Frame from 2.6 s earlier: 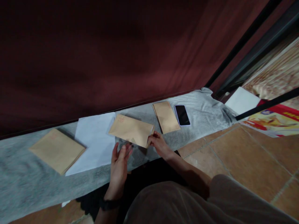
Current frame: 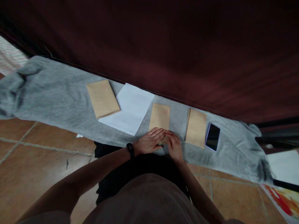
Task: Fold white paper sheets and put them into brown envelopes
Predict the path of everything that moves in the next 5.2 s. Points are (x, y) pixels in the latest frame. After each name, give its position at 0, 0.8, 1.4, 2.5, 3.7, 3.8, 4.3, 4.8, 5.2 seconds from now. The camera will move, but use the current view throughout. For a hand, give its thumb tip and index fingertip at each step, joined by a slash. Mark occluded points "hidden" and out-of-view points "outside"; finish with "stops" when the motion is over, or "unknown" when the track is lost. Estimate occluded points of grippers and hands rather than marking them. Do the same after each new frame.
left hand: (162, 148)/(168, 136) (161, 152)/(168, 140) (160, 152)/(165, 141) (160, 152)/(165, 142) (157, 135)/(161, 131) (160, 130)/(164, 124) (165, 121)/(168, 113) (159, 132)/(161, 122) (153, 142)/(157, 132)
right hand: (168, 140)/(164, 134) (162, 119)/(162, 111) (161, 134)/(159, 126) (154, 129)/(152, 121) (161, 137)/(162, 128) (161, 139)/(161, 129) stops

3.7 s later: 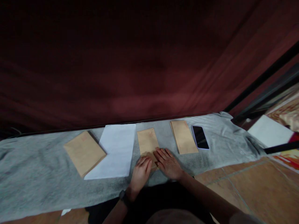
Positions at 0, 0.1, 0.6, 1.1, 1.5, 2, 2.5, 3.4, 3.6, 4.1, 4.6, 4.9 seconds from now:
left hand: (151, 163)/(154, 156) (152, 156)/(153, 147) (154, 144)/(154, 136) (152, 158)/(151, 147) (151, 172)/(151, 159) (154, 173)/(154, 161) (154, 175)/(155, 162) (154, 176)/(154, 164) (153, 174)/(153, 165) (156, 150)/(155, 140) (155, 156)/(155, 146) (155, 168)/(156, 156)
right hand: (157, 163)/(153, 153) (157, 164)/(153, 155) (158, 164)/(154, 155) (158, 164)/(154, 156) (158, 167)/(154, 156) (159, 159)/(155, 153) (151, 147)/(150, 139) (158, 166)/(153, 155) (159, 171)/(154, 160) stops

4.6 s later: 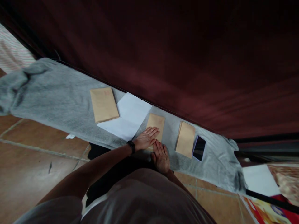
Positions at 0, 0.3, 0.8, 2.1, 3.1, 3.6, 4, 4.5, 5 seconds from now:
left hand: (156, 140)/(159, 133) (152, 149)/(157, 140) (149, 152)/(153, 145) (148, 150)/(152, 146) (148, 150)/(152, 147) (147, 150)/(153, 146) (146, 150)/(154, 146) (149, 151)/(153, 147) (149, 150)/(153, 146)
right hand: (153, 154)/(153, 143) (153, 154)/(154, 144) (154, 154)/(153, 144) (157, 142)/(155, 135) (156, 144)/(156, 136) (156, 151)/(155, 143) (157, 149)/(155, 142) (158, 140)/(156, 133) (156, 134)/(158, 126)

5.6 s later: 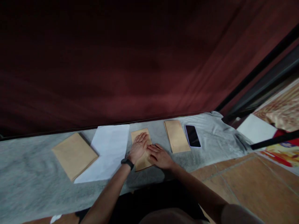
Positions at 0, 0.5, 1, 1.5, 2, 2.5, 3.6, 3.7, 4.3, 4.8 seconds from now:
brown paper envelope: (143, 149) (143, 147) (143, 147) (143, 147) (143, 149) (144, 147) (147, 142) (147, 142) (146, 147) (147, 148)
left hand: (147, 142)/(148, 136) (146, 155)/(148, 145) (143, 170)/(144, 160) (135, 163)/(133, 159) (142, 165)/(140, 163) (145, 165)/(142, 160) (153, 157)/(146, 149) (151, 158)/(144, 149) (146, 158)/(138, 148) (153, 144)/(153, 136)
right hand: (149, 158)/(145, 151) (152, 157)/(147, 154) (150, 166)/(146, 160) (150, 167)/(146, 166) (150, 167)/(148, 167) (148, 170)/(145, 163) unknown

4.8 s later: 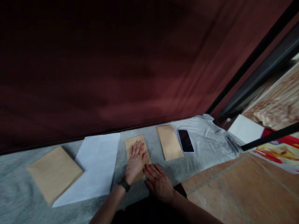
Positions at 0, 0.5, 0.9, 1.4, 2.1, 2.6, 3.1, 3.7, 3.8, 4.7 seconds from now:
brown paper envelope: (138, 157) (138, 157) (138, 156) (139, 155) (137, 156) (138, 156) (139, 156) (139, 147) (136, 145) (135, 156)
left hand: (145, 153)/(144, 144) (146, 160)/(148, 150) (147, 182)/(150, 169) (149, 189)/(153, 174) (148, 191)/(151, 178) (139, 200)/(141, 181) (136, 194)/(140, 180) (141, 175)/(131, 161) (142, 170)/(132, 156) unknown
right hand: (146, 183)/(142, 170) (147, 181)/(141, 171) (146, 168)/(140, 162) (138, 150)/(137, 142) (149, 174)/(147, 161) (154, 185)/(148, 175) (153, 171)/(150, 165) (147, 164)/(142, 159) (145, 165)/(140, 158) (146, 185)/(142, 173)

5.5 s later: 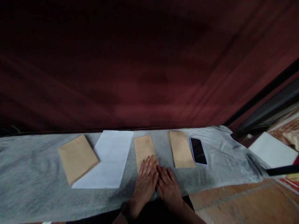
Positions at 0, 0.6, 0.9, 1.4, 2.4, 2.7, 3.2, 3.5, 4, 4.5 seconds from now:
brown paper envelope: (146, 154) (146, 154) (146, 155) (146, 155) (146, 154) (146, 154) (154, 149) (153, 156) (150, 159) (150, 159)
left hand: (155, 174)/(156, 161) (154, 153)/(152, 143) (151, 152)/(151, 144) (151, 162)/(150, 151) (145, 172)/(140, 160) (145, 171)/(134, 158) (152, 170)/(148, 160) (152, 175)/(148, 167) (144, 174)/(141, 169) (154, 156)/(154, 147)
right hand: (157, 184)/(153, 174) (157, 184)/(154, 173) (157, 183)/(153, 173) (156, 182)/(152, 172) (157, 178)/(153, 170) (155, 180)/(152, 167) (157, 167)/(154, 164) (156, 178)/(154, 182) (156, 183)/(153, 170) (155, 184)/(153, 170)

